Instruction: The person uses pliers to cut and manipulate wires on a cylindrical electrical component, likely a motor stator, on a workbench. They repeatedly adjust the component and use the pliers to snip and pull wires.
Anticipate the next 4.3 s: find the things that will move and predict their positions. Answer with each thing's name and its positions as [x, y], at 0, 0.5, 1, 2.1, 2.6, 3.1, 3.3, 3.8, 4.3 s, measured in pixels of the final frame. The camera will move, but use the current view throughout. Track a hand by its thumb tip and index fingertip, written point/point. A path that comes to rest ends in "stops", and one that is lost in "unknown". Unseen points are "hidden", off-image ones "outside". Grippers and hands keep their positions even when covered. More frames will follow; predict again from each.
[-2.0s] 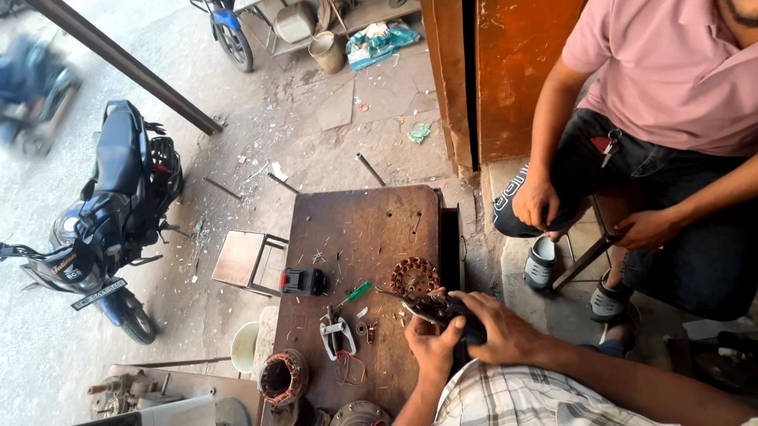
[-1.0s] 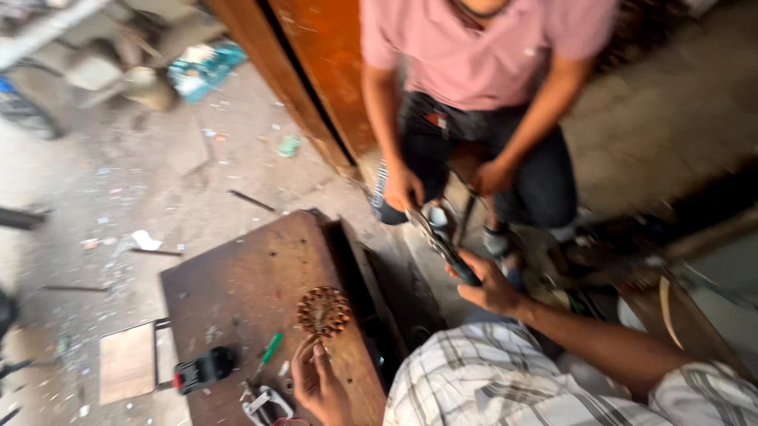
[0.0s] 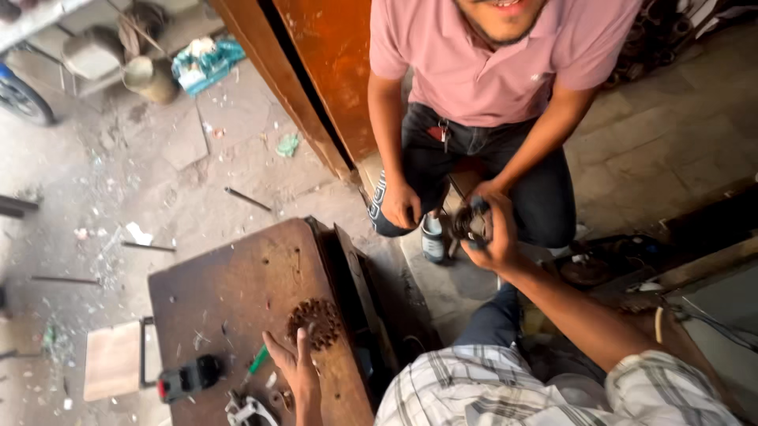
metal snips with dark handles: [464, 222] [445, 289] [442, 320] [427, 303] [413, 306] [458, 273] [478, 262] [474, 262] [410, 305]
round slotted stator with copper windings: [314, 324] [331, 303] [346, 311] [319, 303] [312, 310] [339, 308] [339, 308] [322, 304] [309, 302]
left hand: [309, 329]/[268, 327] [340, 303]/[314, 289] [352, 306]/[331, 285] [357, 303]/[331, 277] [349, 309]/[323, 284] [348, 306]/[286, 302] [336, 306]/[286, 300] [335, 283]/[311, 272] [345, 289]/[319, 277]
right hand: [470, 238]/[490, 202] [474, 329]/[459, 290] [469, 340]/[460, 338] [462, 321]/[456, 319] [448, 321]/[441, 315] [481, 288]/[475, 244] [497, 271]/[516, 225] [469, 281]/[471, 244] [446, 329]/[445, 328]

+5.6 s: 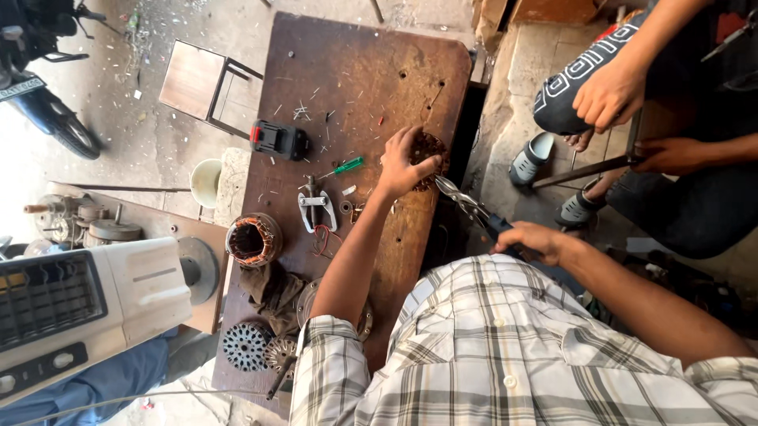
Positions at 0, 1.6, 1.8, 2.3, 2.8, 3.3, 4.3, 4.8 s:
metal snips with dark handles: [477, 212] [451, 184] [453, 196] [463, 200] [458, 212] [476, 218] [470, 220] [461, 209]
round slotted stator with copper windings: [424, 157] [478, 165] [478, 165] [478, 165] [415, 152] [411, 163] [406, 169] [404, 161]
left hand: [439, 163]/[419, 129] [591, 233]/[559, 176] [622, 204]/[588, 149] [400, 132]/[365, 111] [421, 158]/[408, 130] [427, 160]/[402, 133] stops
right hand: [502, 247]/[495, 247] [477, 243]/[472, 238] [480, 247]/[480, 245] [484, 242]/[484, 238] [477, 252]/[469, 242] [492, 255]/[487, 246] [490, 257]/[483, 251] [478, 243]/[484, 233]

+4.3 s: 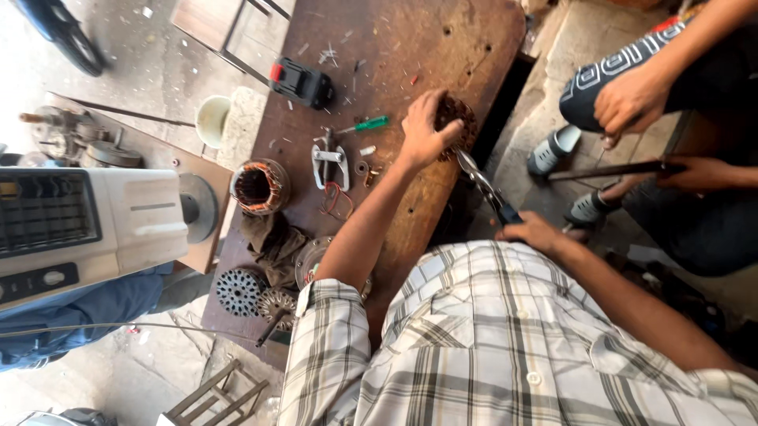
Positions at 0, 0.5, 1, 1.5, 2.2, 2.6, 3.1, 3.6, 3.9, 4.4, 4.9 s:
metal snips with dark handles: [489, 192] [480, 179] [496, 189] [495, 187] [488, 189] [479, 178] [491, 194] [470, 179] [475, 202] [478, 174] [507, 178]
round slotted stator with copper windings: [450, 127] [452, 118] [456, 117] [460, 116] [451, 119] [446, 109] [469, 128] [435, 127] [468, 142] [466, 118] [462, 113]
left hand: [460, 125]/[443, 90] [467, 124]/[443, 87] [475, 132]/[461, 87] [467, 140]/[464, 91] [456, 137]/[449, 89] [451, 131]/[443, 88] [456, 138]/[454, 97] [440, 145]/[433, 100] [465, 142]/[465, 98] [453, 126]/[454, 82] [468, 124]/[455, 77]
right hand: [501, 232]/[494, 225] [490, 216]/[498, 207] [514, 233]/[497, 224] [506, 231]/[500, 222] [506, 228]/[494, 222] [496, 214]/[503, 205] [507, 236]/[501, 230] [484, 227]/[480, 218] [489, 229]/[492, 221] [488, 215]/[485, 210] [514, 224]/[509, 207]

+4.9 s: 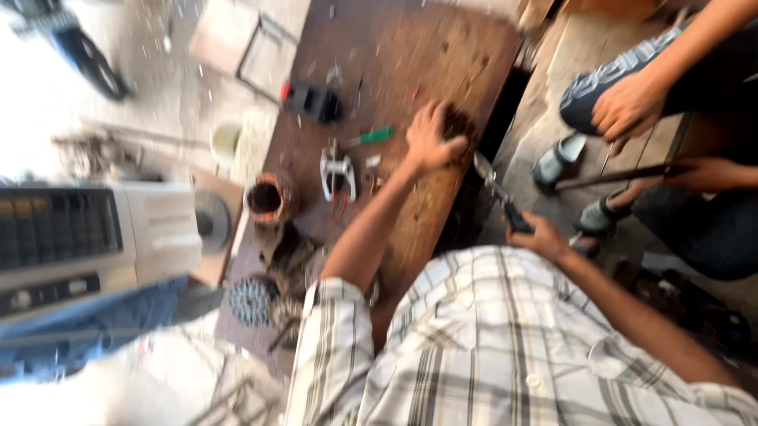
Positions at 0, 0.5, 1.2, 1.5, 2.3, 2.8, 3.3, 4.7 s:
metal snips with dark handles: [501, 195] [494, 202] [493, 199] [497, 202] [488, 191] [489, 198] [485, 193] [476, 209]
round slotted stator with copper windings: [452, 133] [447, 142] [450, 141] [444, 141] [441, 132] [449, 142] [439, 136] [544, 121]
left hand: [461, 144]/[447, 103] [459, 157]/[457, 111] [452, 160]/[455, 116] [450, 156]/[451, 113] [453, 152]/[437, 106] [455, 148]/[430, 106] [448, 160]/[444, 110] [641, 199]/[688, 134]
right hand: [510, 240]/[505, 224] [512, 236]/[497, 238] [504, 234]/[509, 230] [510, 233]/[503, 230] [504, 229]/[495, 224] [498, 233]/[499, 222] [502, 234]/[491, 227] [469, 222]/[469, 219]

